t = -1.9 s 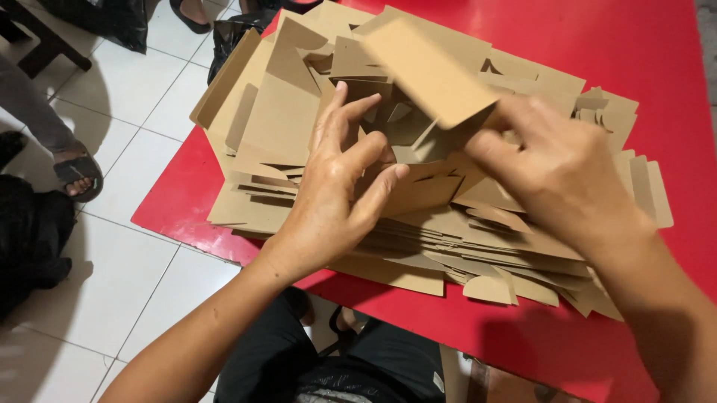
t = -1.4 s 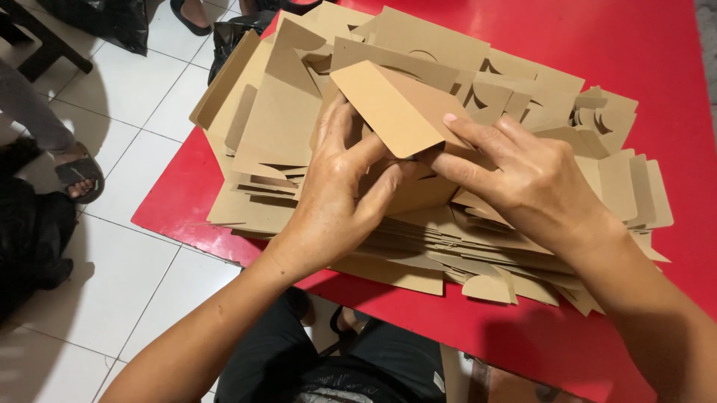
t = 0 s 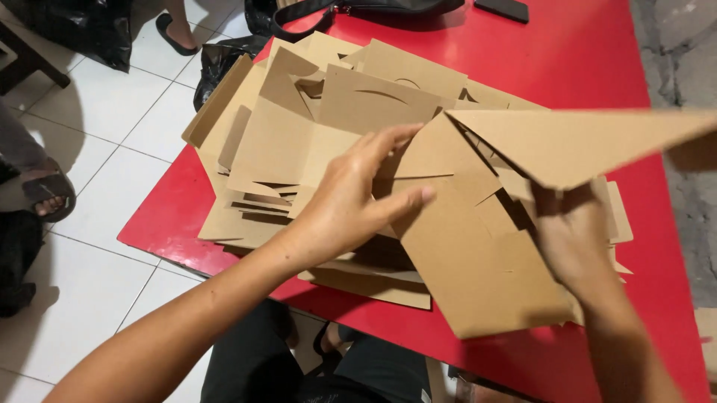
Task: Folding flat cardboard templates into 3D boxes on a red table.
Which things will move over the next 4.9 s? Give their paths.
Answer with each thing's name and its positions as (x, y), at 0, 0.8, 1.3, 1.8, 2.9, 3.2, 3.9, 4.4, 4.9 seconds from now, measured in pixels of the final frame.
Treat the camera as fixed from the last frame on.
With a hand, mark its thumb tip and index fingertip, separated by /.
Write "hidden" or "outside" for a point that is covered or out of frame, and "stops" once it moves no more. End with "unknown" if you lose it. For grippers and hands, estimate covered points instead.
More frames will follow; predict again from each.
brown cardboard box: (487, 207) (523, 196) (479, 178) (481, 179) (447, 181) (433, 171) (409, 169) (403, 169) (398, 164)
left hand: (429, 193)/(420, 128) (508, 246)/(480, 70) (463, 174)/(434, 83) (464, 178)/(435, 80) (409, 141)/(415, 103) (397, 146)/(398, 71) (393, 251)/(372, 183) (385, 243)/(367, 184) (361, 235)/(372, 217)
right hand: (533, 170)/(535, 153) (702, 168)/(657, 132) (551, 164)/(546, 175) (533, 184)/(529, 192) (533, 255)/(587, 256) (478, 221)/(477, 176) (448, 222)/(400, 194) (460, 199)/(400, 179) (464, 186)/(394, 169)

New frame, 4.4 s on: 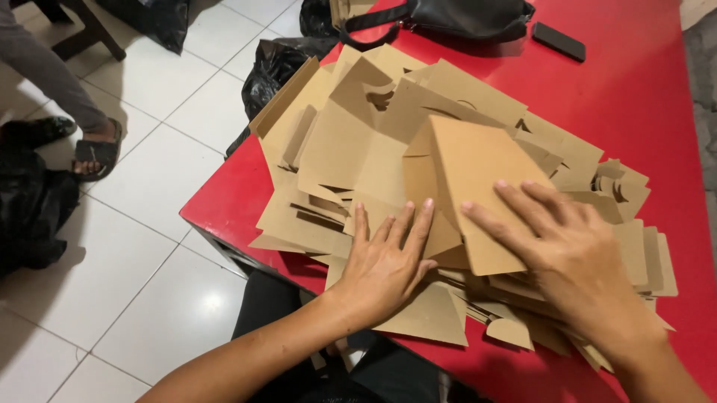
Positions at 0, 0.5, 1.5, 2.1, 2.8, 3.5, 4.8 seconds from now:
brown cardboard box: (473, 196) (466, 189) (473, 183) (467, 162) (446, 162) (431, 162) (437, 156)
left hand: (436, 263)/(429, 204) (412, 251)/(426, 236) (393, 224)/(388, 206) (472, 234)/(435, 221) (433, 191)/(409, 199) (419, 198)/(431, 189) (436, 195)/(429, 197)
right hand: (526, 233)/(470, 206) (531, 221)/(463, 194) (547, 182)/(498, 154) (530, 174)/(529, 149) (475, 164)/(525, 157) (493, 203)/(488, 189) (486, 185)/(513, 156)

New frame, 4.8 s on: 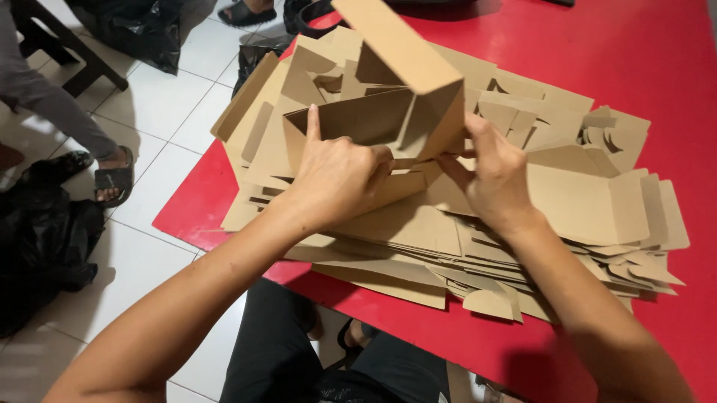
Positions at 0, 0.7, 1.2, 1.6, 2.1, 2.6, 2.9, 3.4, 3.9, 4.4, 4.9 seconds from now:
brown cardboard box: (381, 129) (376, 135) (365, 139) (363, 139) (356, 134) (360, 133) (407, 156) (413, 173) (415, 179) stops
left hand: (384, 169)/(381, 173) (387, 171)/(383, 172) (387, 187)/(379, 169) (392, 177)/(377, 173) (328, 185)/(318, 135) (337, 189)/(321, 77) (430, 220)/(454, 213) (438, 215)/(413, 191) (445, 233)/(437, 154) (428, 228)/(427, 160) (415, 223)/(416, 167)
right hand: (440, 152)/(459, 116) (443, 159)/(451, 109) (441, 166)/(426, 121) (434, 166)/(414, 119) (425, 160)/(399, 131) (440, 172)/(419, 146) (520, 190)/(499, 139) (445, 213)/(454, 162) (473, 209)/(471, 153) (446, 194)/(458, 167) (479, 170)/(467, 134)

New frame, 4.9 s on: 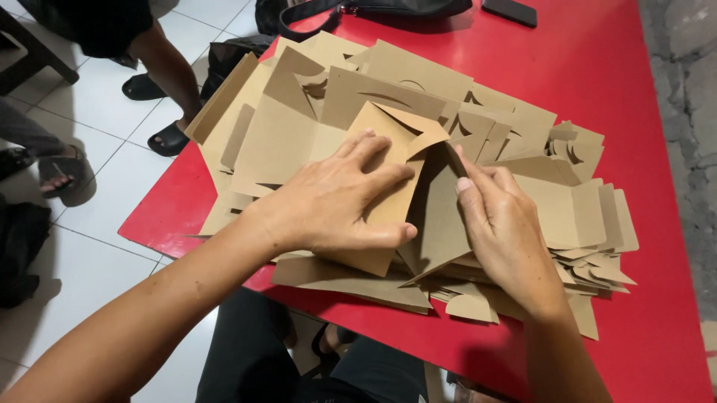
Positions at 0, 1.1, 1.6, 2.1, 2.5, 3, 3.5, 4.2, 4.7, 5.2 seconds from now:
brown cardboard box: (403, 190) (400, 183) (404, 181) (404, 181) (405, 182) (404, 182) (400, 183) (402, 184) (378, 188) (382, 188)
left hand: (412, 232)/(408, 176) (416, 151)/(386, 105) (403, 130)/(375, 126) (404, 134)/(376, 131) (404, 141)/(376, 131) (419, 154)/(376, 134) (422, 198)/(392, 150) (425, 213)/(406, 147) (406, 179)/(394, 155) (395, 176)/(381, 147)
right hand: (470, 180)/(456, 145) (452, 142)/(429, 132) (472, 148)/(439, 134) (441, 155)/(427, 134) (427, 168)/(422, 141) (445, 154)/(448, 124) (437, 163)/(426, 133) (477, 149)/(459, 123) (421, 167)/(417, 126) (425, 184)/(417, 132)

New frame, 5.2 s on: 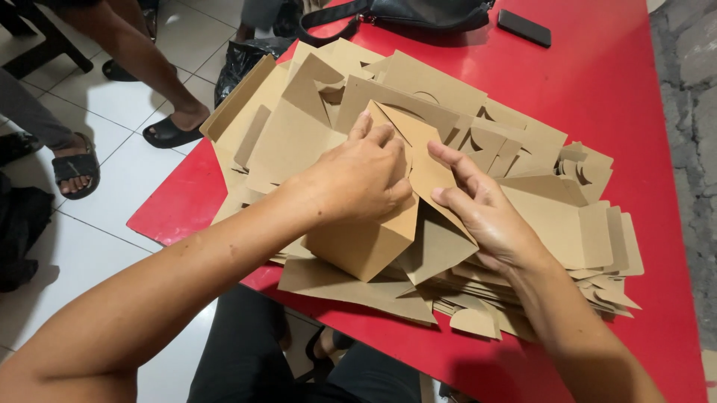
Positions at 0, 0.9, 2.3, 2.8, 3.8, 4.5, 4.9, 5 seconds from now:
brown cardboard box: (392, 196) (398, 192) (449, 167) (403, 123) (401, 131) (396, 127) (409, 130) (410, 129)
left hand: (406, 185)/(393, 156) (421, 191)/(425, 152) (425, 125)/(430, 66) (398, 161)/(392, 59) (438, 143)/(434, 88) (439, 149)/(436, 61) (453, 162)/(441, 48) (453, 162)/(441, 43)
right hand: (436, 195)/(430, 143) (430, 170)/(438, 124) (441, 198)/(537, 73) (449, 131)/(485, 44) (450, 169)/(454, 166) (447, 161)/(484, 94) (446, 124)/(467, 56) (449, 128)/(466, 60)

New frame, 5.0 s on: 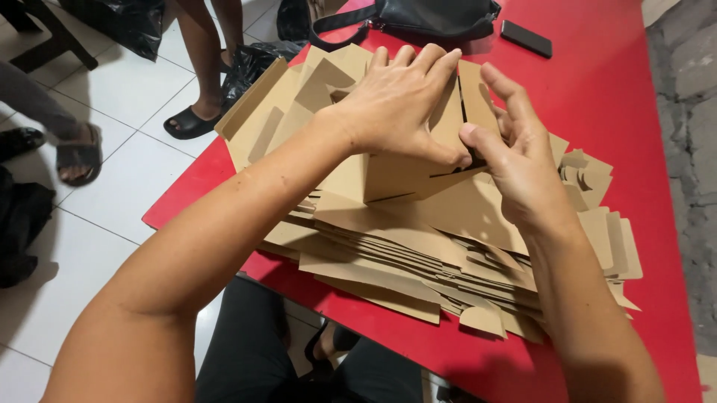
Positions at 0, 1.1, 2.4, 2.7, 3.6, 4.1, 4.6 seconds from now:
brown cardboard box: (426, 132) (416, 130) (374, 129) (370, 129) (378, 117) (416, 141) (465, 143)
left hand: (466, 164)/(457, 52) (460, 159)/(453, 57) (403, 187)/(404, 48) (409, 180)/(406, 53) (319, 95)/(316, 36) (392, 110)/(341, 69) (421, 132)/(401, 89)
right hand: (465, 131)/(482, 68) (466, 127)/(477, 91) (412, 130)/(415, 63) (409, 137)/(412, 68) (475, 139)/(477, 105) (486, 138)/(453, 141) (536, 173)/(500, 153)

